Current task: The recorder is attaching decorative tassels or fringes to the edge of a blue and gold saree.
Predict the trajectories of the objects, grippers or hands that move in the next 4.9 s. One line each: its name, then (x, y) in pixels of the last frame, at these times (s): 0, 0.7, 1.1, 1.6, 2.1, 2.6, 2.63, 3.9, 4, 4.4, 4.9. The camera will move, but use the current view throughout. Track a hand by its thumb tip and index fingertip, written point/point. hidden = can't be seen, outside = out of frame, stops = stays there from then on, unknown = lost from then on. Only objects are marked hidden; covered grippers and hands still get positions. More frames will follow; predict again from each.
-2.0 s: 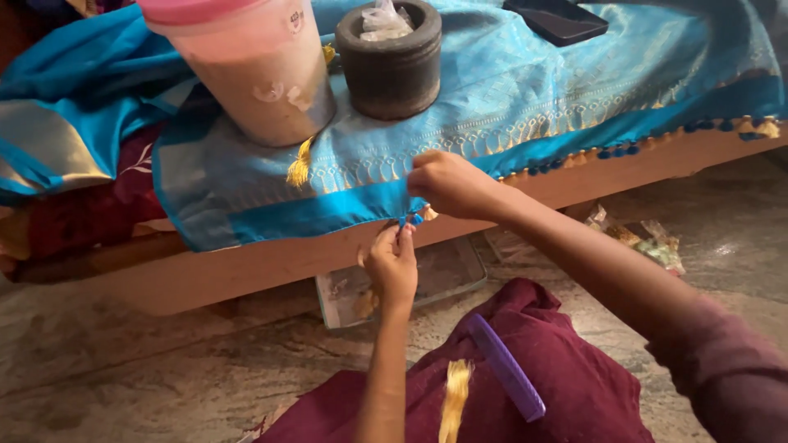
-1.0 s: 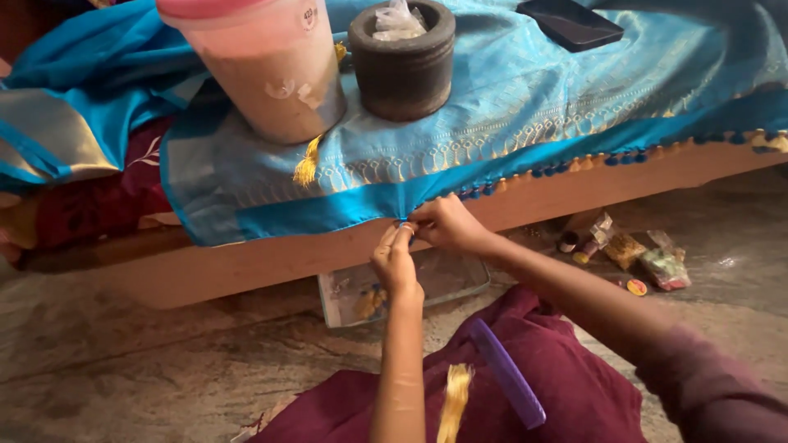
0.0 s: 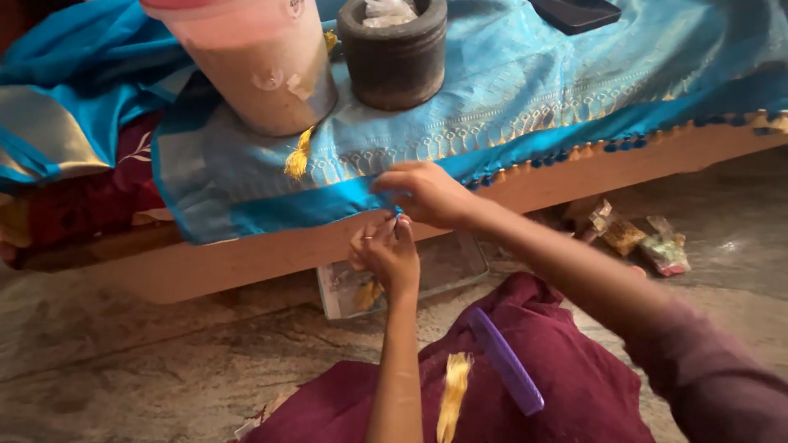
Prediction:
blue thread bundle with needle: (398, 213) (404, 211) (402, 217) (406, 227) (402, 216) (403, 213) (404, 213) (409, 228) stops
right hand: (391, 207)/(382, 200) (421, 205)/(414, 202) (380, 204)/(385, 201) (413, 221)/(410, 215) (418, 219)/(418, 215) (439, 234)/(433, 224) (440, 237)/(433, 225) (416, 215)/(412, 218) (417, 230)/(416, 232) (423, 227)/(425, 218) (413, 205)/(409, 208)

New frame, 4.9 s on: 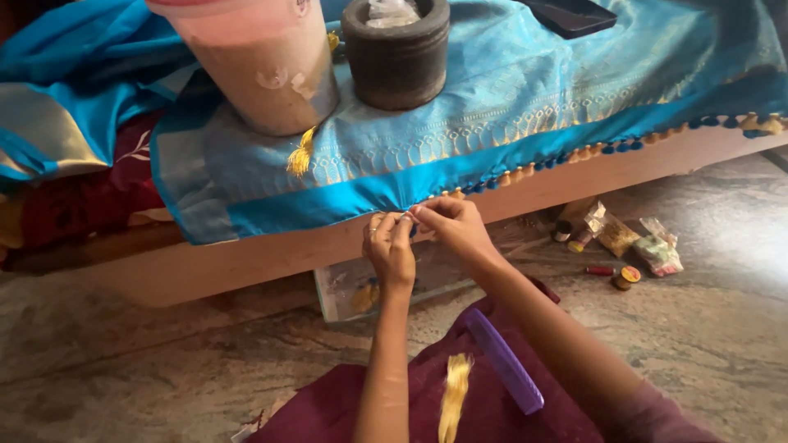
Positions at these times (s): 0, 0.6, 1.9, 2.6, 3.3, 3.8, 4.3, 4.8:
blue thread bundle with needle: (412, 228) hidden (409, 210) (413, 215) (410, 217) (412, 220) (413, 217) (421, 211)
left hand: (407, 215)/(410, 220) (417, 216)/(413, 203) (402, 201)/(402, 202) (401, 203)/(396, 210) (397, 204)/(392, 212) (409, 203)/(412, 202) (403, 201)/(399, 203) (406, 201)/(403, 204)
right hand: (418, 207)/(413, 211) (420, 205)/(418, 208) (413, 213)/(413, 198) (426, 202)/(425, 202) (424, 203)/(423, 207) (419, 208)/(421, 206) (416, 201)/(420, 190) (427, 202)/(427, 195)

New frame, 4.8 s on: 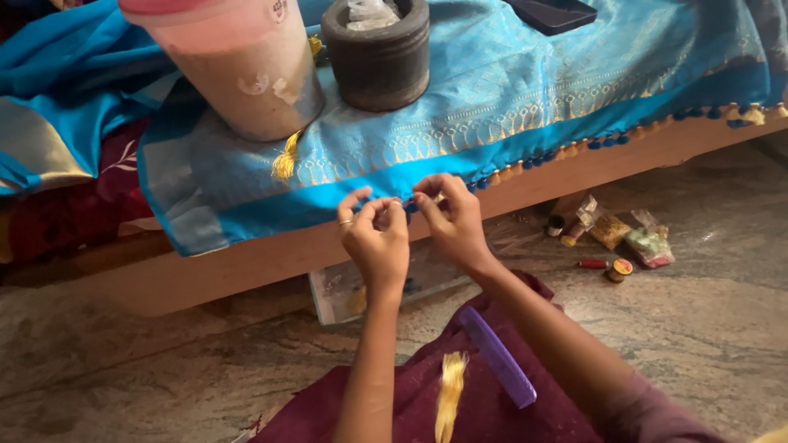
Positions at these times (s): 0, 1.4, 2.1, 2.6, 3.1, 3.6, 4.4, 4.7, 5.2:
black-handled scissors: hidden hidden hidden outside (513, 303) (489, 272) (497, 280) (508, 266) (501, 253)
blue thread bundle with needle: (409, 210) (410, 216) (397, 221) (393, 220) (392, 221) (389, 224) (381, 211) (389, 229) (393, 235)
left hand: (394, 202)/(391, 204) (400, 189)/(402, 213) (406, 223)/(390, 225) (390, 223)/(388, 226) (380, 227)/(382, 227) (380, 230)/(382, 231) (364, 238)/(363, 236) (382, 227)/(374, 222) (385, 223)/(388, 220)
right hand: (415, 201)/(414, 195) (420, 190)/(420, 192) outside outside (546, 347)/(551, 347) (513, 290)/(527, 300) (511, 303)/(524, 312) (530, 299)/(536, 304) (533, 288)/(550, 285)

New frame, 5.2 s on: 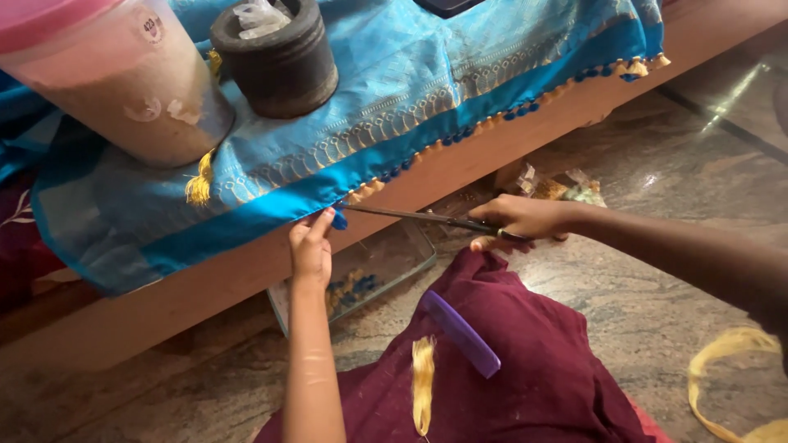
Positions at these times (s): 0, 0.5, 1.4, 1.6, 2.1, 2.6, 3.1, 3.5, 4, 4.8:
black-handled scissors: (441, 219) (435, 198) (408, 192) (408, 190) (410, 189) (409, 192) (412, 191) (414, 199) (493, 381) hidden
blue thread bundle with needle: (339, 220) (342, 229) (338, 230) (337, 229) (338, 230) (337, 232) (338, 232) (332, 234) (326, 244) (355, 265)
left hand: (328, 210)/(331, 207) (334, 209)/(346, 208) (332, 219)/(346, 217) (331, 218)/(345, 216) (332, 219)/(346, 218) (330, 220)/(345, 217) (333, 220)/(347, 217) (327, 223)/(336, 217) (320, 238)/(330, 234) (329, 259)/(337, 254)
right hand: (474, 246)/(492, 242) (471, 225)/(479, 198) (443, 219)/(453, 186) (444, 217)/(460, 186) (448, 218)/(456, 186) (448, 222)/(458, 190) (454, 219)/(459, 187) (456, 224)/(463, 198) (538, 407)/(538, 373) (376, 299)/(381, 313)

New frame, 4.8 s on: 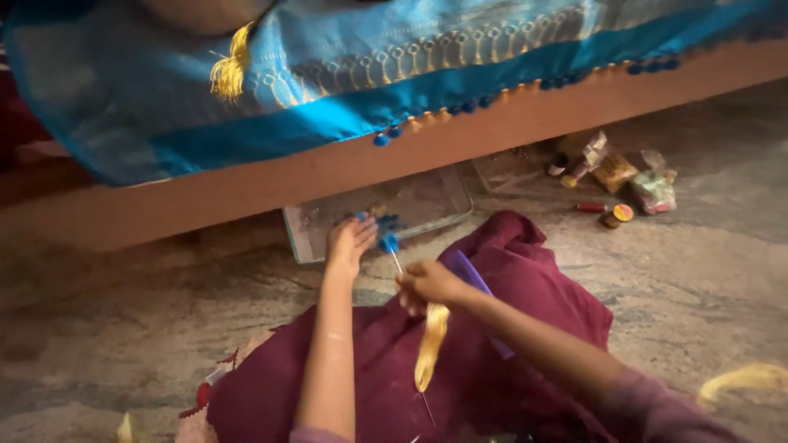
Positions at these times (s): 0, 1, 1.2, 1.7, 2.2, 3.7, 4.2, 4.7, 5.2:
purple comb: (478, 295) (478, 295) (443, 281) (464, 277) (539, 362) stops
blue thread bundle with needle: (389, 244) (354, 367) stops
left hand: (355, 220)/(364, 216) (363, 166)/(362, 147) (371, 156)/(376, 154) (376, 158)/(378, 155) (344, 146)/(361, 138) (388, 151)/(392, 149) (399, 149)/(404, 143) (338, 157)/(413, 125) (331, 209)/(367, 186)

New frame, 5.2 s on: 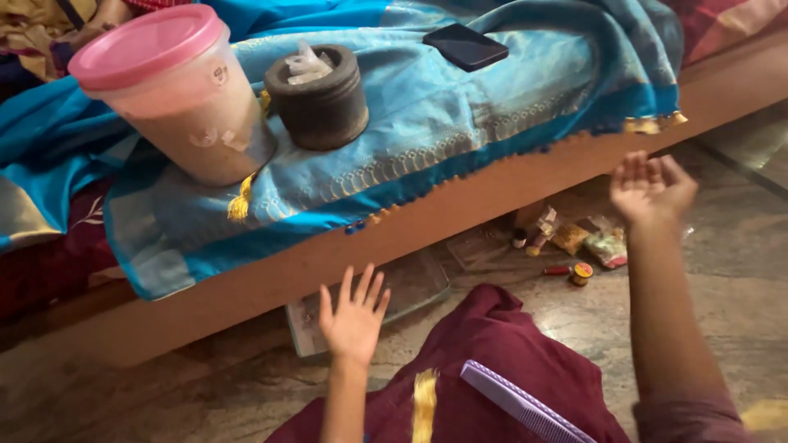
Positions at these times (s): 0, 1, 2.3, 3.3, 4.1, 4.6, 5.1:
blue thread bundle with needle: (346, 423) (346, 423) (344, 394) (355, 298) (353, 284) (349, 283) (361, 275)
left hand: (321, 289)/(351, 266) outside/(262, 439) outside (367, 297)/(378, 295) (363, 283)/(371, 299) (349, 285)/(362, 304) (326, 242)/(324, 240)
right hand: (658, 159)/(648, 160) outside (378, 406)/(357, 397) (382, 291)/(381, 291) (375, 269)/(377, 270) stops

